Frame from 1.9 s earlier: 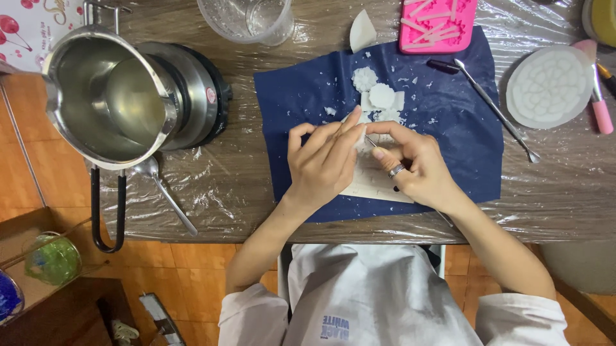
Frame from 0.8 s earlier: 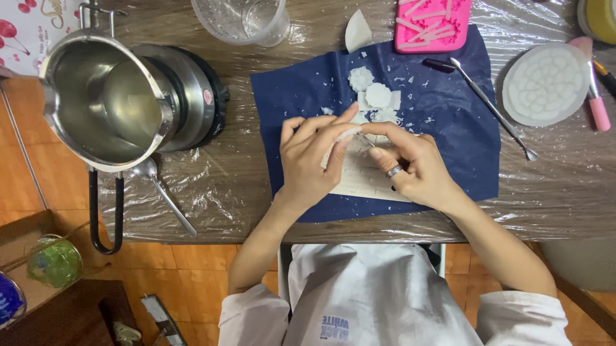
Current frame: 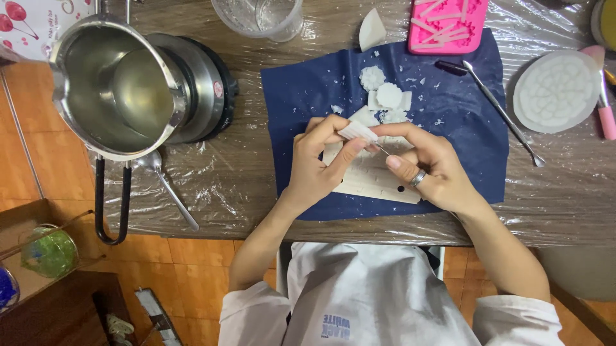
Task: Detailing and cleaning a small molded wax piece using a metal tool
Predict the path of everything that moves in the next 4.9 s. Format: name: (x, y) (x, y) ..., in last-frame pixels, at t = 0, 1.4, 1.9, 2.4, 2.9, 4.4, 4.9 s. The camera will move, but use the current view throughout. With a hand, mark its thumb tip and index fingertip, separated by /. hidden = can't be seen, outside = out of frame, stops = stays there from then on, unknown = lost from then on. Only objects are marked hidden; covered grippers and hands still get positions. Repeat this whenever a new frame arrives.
small white molded wax piece: (358, 133) (363, 136) (359, 133) (367, 150) (373, 164) (380, 175) (381, 181)
thin metal carving tool: (383, 151) (383, 145) (402, 146) hidden hidden hidden hidden
left hand: (363, 140)/(357, 141) (366, 140)/(372, 122) (358, 141)/(367, 134) (357, 154)/(376, 133) (360, 165)/(381, 149) (374, 174)/(385, 161) (373, 180)/(382, 168)
right hand: (391, 157)/(373, 134) (389, 153)/(378, 133) (411, 154)/(384, 133) (393, 174)/(383, 123) (393, 180)/(378, 145) (389, 172)/(381, 153) (394, 177)/(386, 162)

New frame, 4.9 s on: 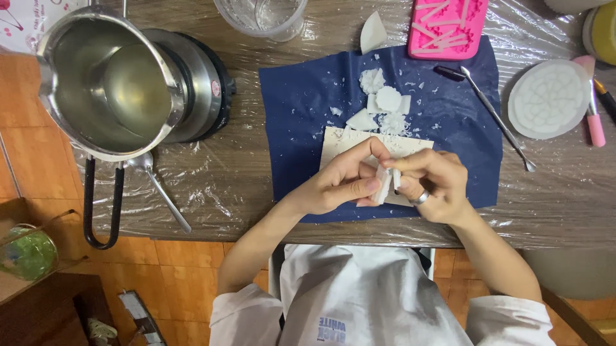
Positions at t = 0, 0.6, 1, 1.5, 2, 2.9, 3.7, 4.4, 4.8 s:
small white molded wax piece: (384, 184) (384, 194) (378, 197) (376, 179) (372, 164) (380, 183) (378, 185) (380, 187) (382, 188)
thin metal carving tool: hidden (412, 182) (412, 169) (397, 167) (382, 189) hidden hidden hidden hidden
left hand: (378, 183)/(386, 171) (373, 193)/(387, 188) (372, 193)/(391, 190) (367, 180)/(388, 167) (366, 164)/(373, 166) (376, 183)/(372, 198) (374, 186)/(370, 202) (375, 189)/(371, 202) (378, 190)/(374, 205)
right hand: (397, 180)/(388, 164) (421, 189)/(395, 182) (423, 182)/(397, 186) (404, 173)/(388, 158) (387, 190)/(380, 143) (389, 201)/(383, 166) (390, 201)/(381, 165) (391, 201)/(381, 169) (392, 200)/(384, 172)

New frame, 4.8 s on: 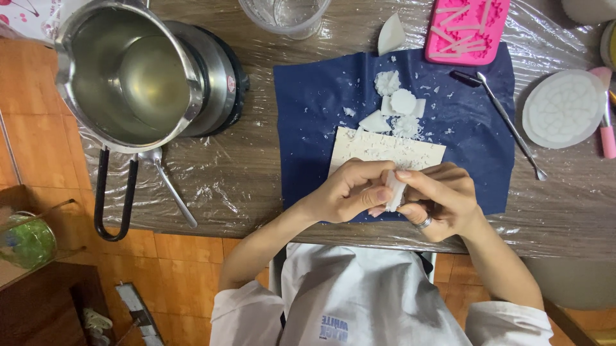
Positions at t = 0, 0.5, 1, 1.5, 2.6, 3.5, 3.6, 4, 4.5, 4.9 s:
small white molded wax piece: (395, 190) (395, 191) (396, 194) (396, 197) (386, 196) (388, 205) (388, 206) (390, 207) (390, 210) (384, 214)
left hand: (392, 192)/(386, 207) (393, 192)/(388, 206) (394, 192)/(400, 203) (395, 197)/(391, 213) (383, 179)/(392, 195) (388, 189)/(412, 183) (388, 189)/(410, 192) (387, 191)/(408, 194) (385, 191)/(411, 186) (390, 198)/(396, 217)
right hand: (404, 202)/(397, 174) (405, 201)/(397, 176) (406, 200)/(399, 178) (406, 201)/(400, 182) (400, 202)/(386, 174) (403, 202)/(390, 186) (402, 202)/(390, 186) (404, 201)/(391, 188) (407, 200)/(392, 192) (405, 204)/(392, 195)

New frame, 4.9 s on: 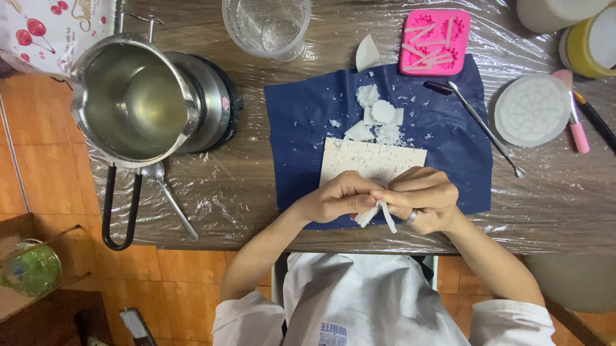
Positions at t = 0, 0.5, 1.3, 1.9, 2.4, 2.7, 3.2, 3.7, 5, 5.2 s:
small white molded wax piece: (369, 213) (359, 216) (369, 169) (355, 156) (367, 151) (374, 150) (378, 155) (381, 163) (369, 157) (373, 150)
thin metal carving tool: hidden hidden (392, 173) (385, 168) (380, 160) (381, 158) (375, 173) (381, 173) (378, 163) (382, 157)
left hand: (374, 199)/(382, 217) (371, 205)/(378, 221) (367, 178)/(382, 172) (365, 159)/(375, 154) (367, 158)/(380, 140) (371, 159)/(386, 136) (378, 169)/(387, 134) (380, 174)/(387, 149) (370, 161)/(371, 157) (376, 156)/(370, 149)
right hand: (386, 203)/(373, 194) (404, 204)/(382, 192) (398, 176)/(366, 154) (393, 173)/(374, 157) (390, 167)/(381, 129) (390, 164)/(384, 125) (383, 177)/(383, 123) (387, 176)/(382, 137) (388, 169)/(371, 150) (388, 164)/(374, 146)

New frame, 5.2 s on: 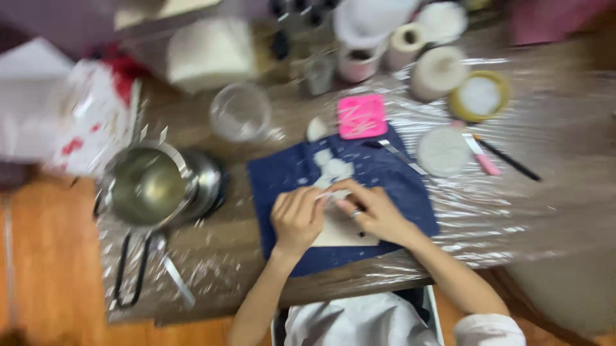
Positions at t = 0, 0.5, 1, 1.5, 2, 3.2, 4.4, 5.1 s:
small white molded wax piece: (325, 194) (317, 203) (325, 194) (316, 201) (297, 223) (324, 255) (315, 191) hidden
thin metal carving tool: (334, 199) (339, 205) (343, 196) (340, 206) hidden (341, 253) hidden (412, 216)
left hand: (328, 198)/(323, 194) (323, 200)/(319, 198) (327, 203)/(322, 188) (323, 202)/(317, 200) (310, 211)/(314, 213) (339, 260)/(328, 242) (322, 196)/(317, 182) (313, 185)/(312, 179)
right hand: (339, 203)/(326, 192) (339, 208)/(330, 203) (344, 200)/(340, 197) (339, 207)/(322, 196) (350, 203)/(337, 180) (349, 259)/(350, 259) (332, 184)/(331, 165) (145, 198)/(153, 190)

